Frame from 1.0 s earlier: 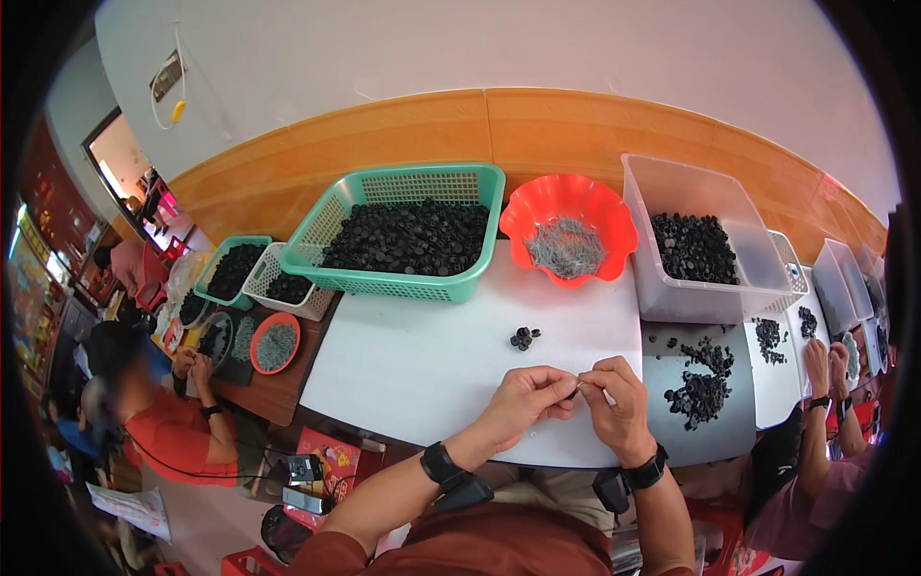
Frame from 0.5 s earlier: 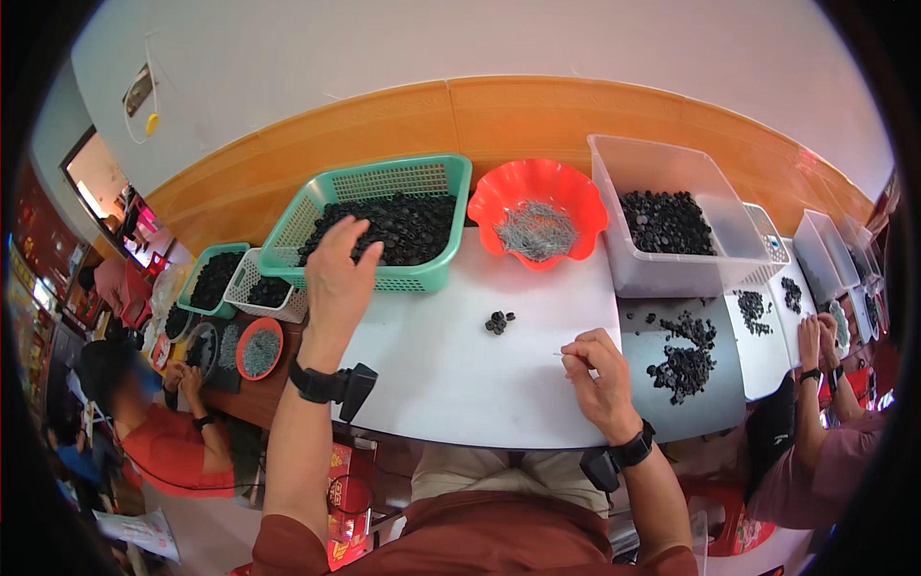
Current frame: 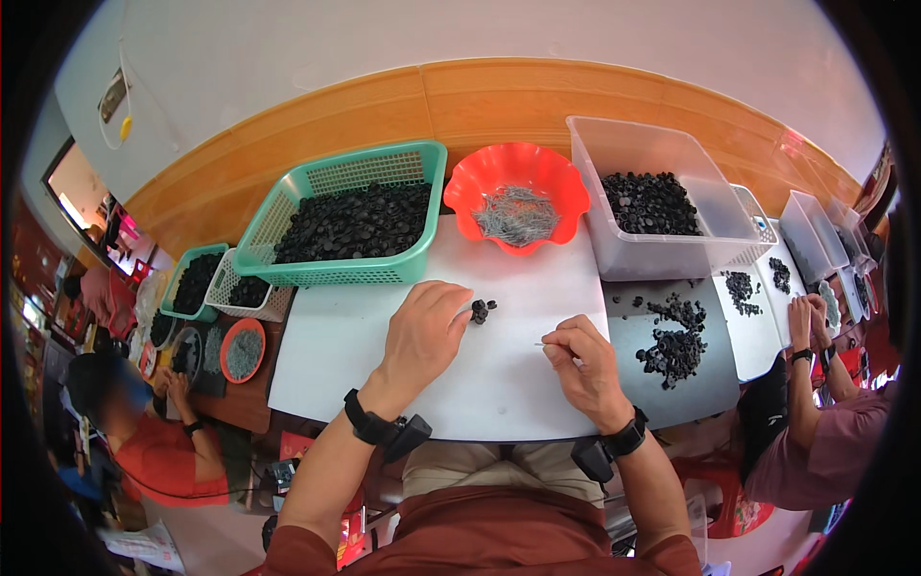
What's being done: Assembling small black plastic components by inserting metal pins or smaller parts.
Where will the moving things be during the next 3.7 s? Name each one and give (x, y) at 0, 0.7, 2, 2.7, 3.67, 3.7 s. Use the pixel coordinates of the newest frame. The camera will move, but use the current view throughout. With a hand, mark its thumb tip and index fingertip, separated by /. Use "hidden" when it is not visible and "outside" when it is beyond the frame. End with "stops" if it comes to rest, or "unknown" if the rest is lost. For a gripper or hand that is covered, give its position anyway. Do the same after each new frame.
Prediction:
thin metal pin: (541, 344) (537, 346) (538, 346) (536, 347) (524, 359) (520, 360)
small black plastic cap: hidden (468, 316) (477, 335) (479, 334) (485, 350) (487, 351)
left hand: (465, 315)/(467, 292) (477, 324)/(478, 307) (472, 344)/(474, 328) (478, 343)/(477, 323) (484, 360)/(485, 341) (485, 361)/(486, 343)
right hand: (548, 348)/(549, 340) (547, 350)/(546, 343) (545, 350)/(546, 344) (545, 350)/(545, 346) (531, 363)/(531, 358) (529, 365)/(528, 361)

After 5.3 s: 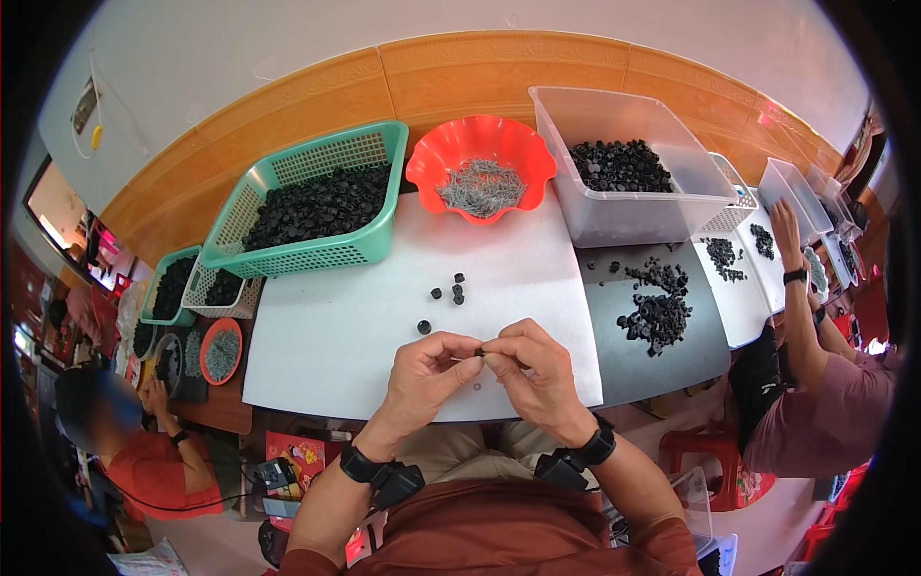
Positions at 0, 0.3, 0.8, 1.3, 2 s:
right hand: (488, 358)/(486, 348) (486, 369)/(482, 342) (481, 376)/(482, 347) (480, 371)/(485, 342) (487, 365)/(493, 348)

